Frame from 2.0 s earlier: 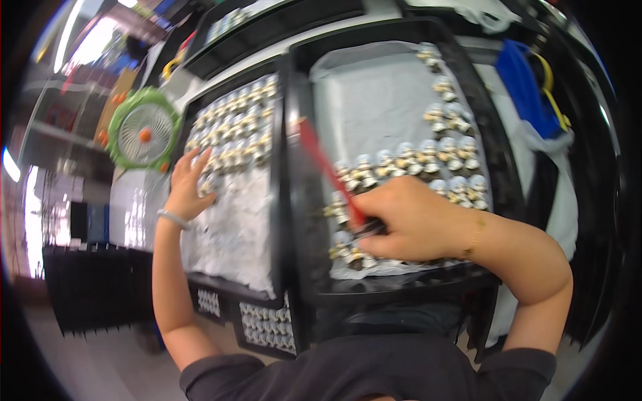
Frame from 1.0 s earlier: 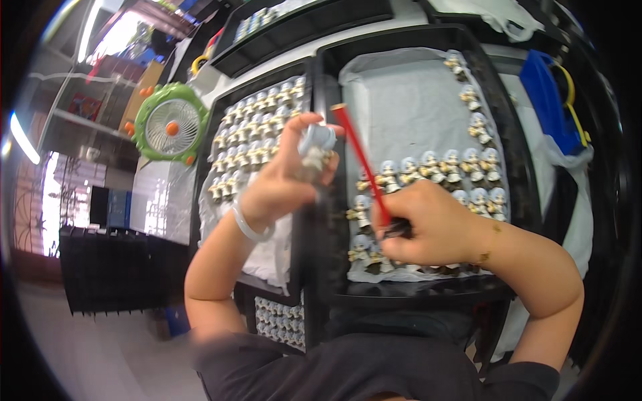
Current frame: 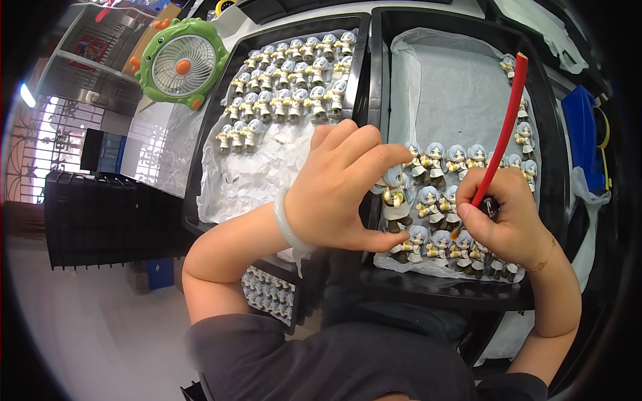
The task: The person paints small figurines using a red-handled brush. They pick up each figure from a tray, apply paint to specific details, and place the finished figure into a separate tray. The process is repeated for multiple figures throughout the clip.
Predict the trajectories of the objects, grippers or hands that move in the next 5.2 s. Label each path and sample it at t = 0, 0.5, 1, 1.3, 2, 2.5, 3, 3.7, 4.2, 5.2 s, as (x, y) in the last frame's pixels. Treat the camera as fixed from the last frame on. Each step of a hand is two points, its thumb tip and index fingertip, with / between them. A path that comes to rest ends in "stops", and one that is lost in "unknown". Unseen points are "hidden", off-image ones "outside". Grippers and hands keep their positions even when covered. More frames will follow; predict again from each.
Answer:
red-handled paintbrush: (501, 145) (511, 208) (518, 159) (486, 142) (401, 150) (431, 104) (522, 117) (525, 125) (521, 129) (523, 132)
silver-haired figurine: (395, 198) (392, 203) (348, 126) (261, 133) hidden hidden (266, 139) stops
silver-haired figurine: (508, 68) (508, 68) (508, 68) (508, 68) (508, 68) (489, 50) (396, 146) (399, 187) (395, 199) (398, 213)
left hand: (391, 226)/(404, 159) (395, 231)/(388, 170) (357, 173)/(343, 104) (262, 151)/(266, 112) (491, 75)/(493, 52) (492, 69)/(476, 33) (378, 200)/(405, 92) (376, 224)/(414, 148) (374, 219)/(417, 157) (391, 246)/(394, 179)
right hand: (466, 214)/(466, 208) (462, 219)/(454, 211) (469, 174)/(460, 179) (447, 199)/(450, 200) (439, 246)/(439, 224) (451, 218)/(447, 200) (480, 165)/(476, 176) (480, 164)/(478, 181) (477, 169)/(475, 183) (478, 173)/(475, 189)

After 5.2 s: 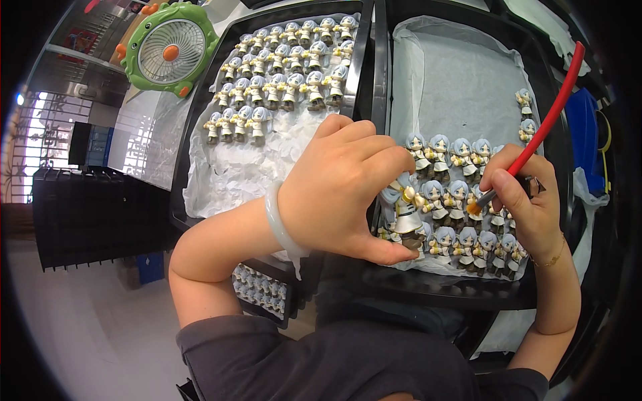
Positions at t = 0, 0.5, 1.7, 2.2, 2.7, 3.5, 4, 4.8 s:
red-handled paintbrush: (542, 133) (532, 186) (535, 129) (509, 139) (425, 133) (451, 109) (519, 131) (535, 143)
silver-haired figurine: (406, 211) (406, 212) (282, 64) (277, 125) stops
silver-haired figurine: (524, 102) (524, 102) (524, 102) (524, 102) (524, 102) (487, 55) (390, 161) (401, 204)
left hand: (398, 246)/(404, 173) (399, 239)/(402, 173) (292, 100)/(291, 40) (267, 153)/(283, 105) (260, 132)/(283, 84) (498, 52)/(488, 43) (377, 217)/(397, 90) (377, 233)/(413, 167)
right hand: (495, 172)/(489, 188) (491, 200)/(486, 193) (496, 152)/(486, 170) (469, 190)/(463, 202) (447, 250)/(438, 229) (460, 227)/(453, 209) (479, 198)/(478, 204) (486, 192)/(484, 205)

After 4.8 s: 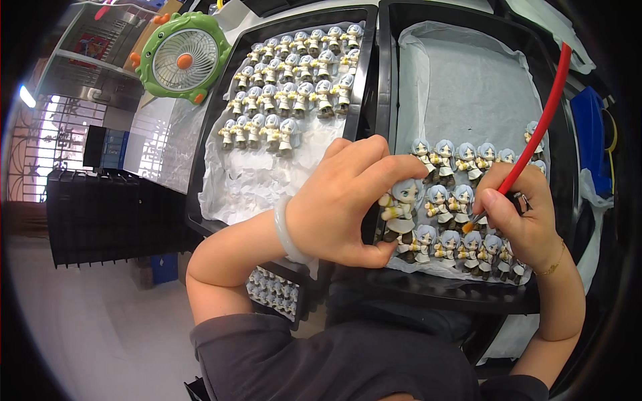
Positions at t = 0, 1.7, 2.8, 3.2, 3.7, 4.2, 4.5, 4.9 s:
red-handled paintbrush: (532, 145) (468, 137) (512, 132) (521, 137) (530, 140) (534, 140) (536, 141) (529, 145)
silver-haired figurine: (401, 209) (312, 138) stops
silver-haired figurine: (533, 135) (533, 135) (398, 129) (398, 171) (400, 184) (400, 197) (315, 85) (332, 135)
left hand: (380, 236)/(412, 173) (303, 135)/(321, 92) (389, 172)/(397, 82) (387, 222)/(403, 112) (382, 214)/(409, 145) (392, 227)/(401, 158) (335, 124)/(332, 65) (325, 152)/(335, 118)
right hand: (483, 196)/(482, 209) (452, 224)/(456, 221) (477, 200)/(475, 207) (478, 195)/(478, 204) (482, 200)/(481, 210) (482, 200)/(480, 212) (485, 197)/(484, 210) (479, 203)/(479, 213)

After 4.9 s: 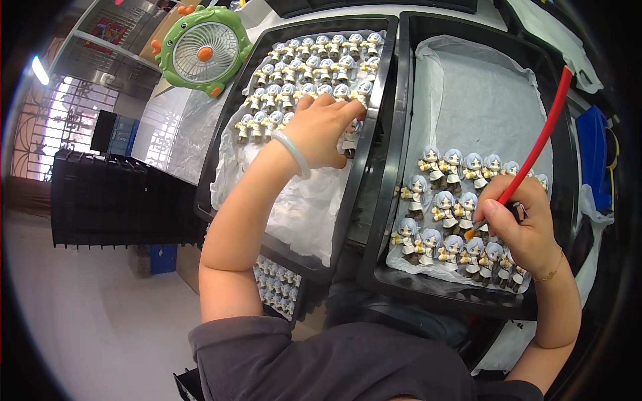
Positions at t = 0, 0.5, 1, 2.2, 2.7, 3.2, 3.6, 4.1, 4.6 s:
red-handled paintbrush: (534, 155) (423, 171) (415, 213) (539, 139) (541, 144) (544, 147) (546, 147) (544, 146) (544, 165)
silver-haired figurine: (542, 182) (542, 182) (543, 194) (431, 178) (433, 185) (428, 187) (428, 197) (429, 195) (229, 144)
left hand: (341, 151)/(354, 120) (409, 127)/(422, 108) (532, 191)/(535, 168) (419, 243)/(438, 129) (420, 242)/(442, 142) (418, 213)/(442, 152) (413, 225)/(434, 159) (409, 219)/(437, 160) (232, 161)/(235, 123)
right hand: (486, 206)/(486, 217) (448, 263)/(445, 248) (440, 285)/(438, 264) (501, 181)/(498, 195) (502, 185)/(499, 202) (503, 186)/(499, 203) (504, 189)/(499, 206) (502, 182)/(500, 201) (511, 184)/(507, 199)

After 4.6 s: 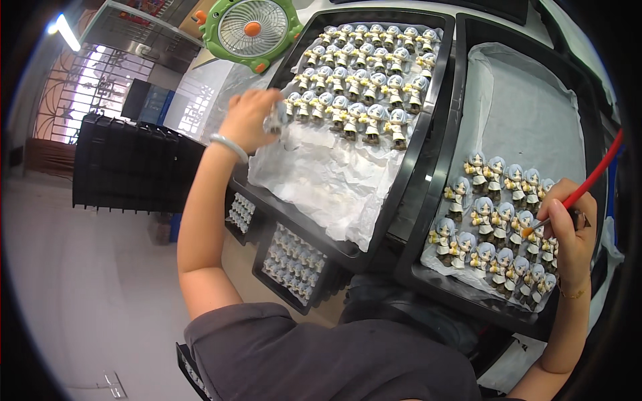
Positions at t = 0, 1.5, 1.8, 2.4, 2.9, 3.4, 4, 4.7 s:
red-handled paintbrush: (582, 188) (583, 145) (577, 165) (587, 178) (590, 183) (593, 181) (594, 174) (592, 169)
silver-haired figurine: (275, 119) (276, 135) stops
silver-haired figurine: (475, 170) (473, 159) (450, 147) (463, 183) (459, 192) (291, 85) (292, 109) (293, 137)
silver-haired figurine: (495, 175) (495, 175) (495, 175) (495, 175) (495, 175) (495, 175) (495, 175) (507, 131)
left hand: (274, 136)/(283, 99) (467, 143)/(486, 135) (443, 192)/(458, 112) (455, 216)/(480, 150) (457, 228)/(467, 166) (295, 111)/(293, 63) (330, 130)/(354, 98) (503, 132)/(517, 105)
right hand: (551, 201)/(545, 215) (545, 196)/(537, 201) (534, 204)/(528, 209) (545, 200)/(539, 216) (545, 203)/(538, 216) (553, 200)/(546, 213) (556, 189)/(548, 201) (547, 201)/(538, 212)

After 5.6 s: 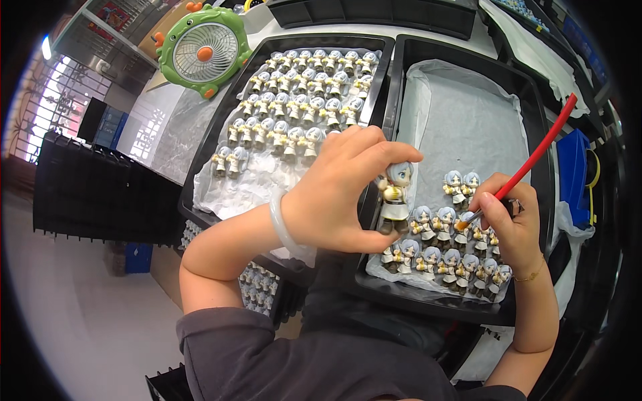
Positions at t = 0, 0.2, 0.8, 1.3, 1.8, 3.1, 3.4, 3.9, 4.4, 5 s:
red-handled paintbrush: (525, 168) (525, 170) (526, 171) (528, 171) (537, 185) (526, 138) (508, 138) (482, 162) (478, 140) (508, 123)
silver-haired figurine: (395, 197) (397, 202) (398, 205) (349, 141) (227, 150) (249, 162) stops
left hand: (381, 227)/(412, 159) (386, 233)/(403, 166) (386, 231)/(406, 170) (345, 161)/(358, 93) (236, 168)/(228, 128) (333, 129)/(334, 107) (315, 114)/(312, 100) (296, 115)/(295, 107) (323, 122)/(322, 105) (362, 192)/(370, 176)
right hand: (482, 194)/(476, 209) (482, 196)/(476, 211) (483, 197)/(477, 211) (484, 200)/(480, 213) (482, 220)/(479, 230) (494, 153)/(489, 169) (483, 162)/(478, 181) (460, 203)/(458, 217) (464, 178)/(466, 191) (500, 143)/(500, 165)

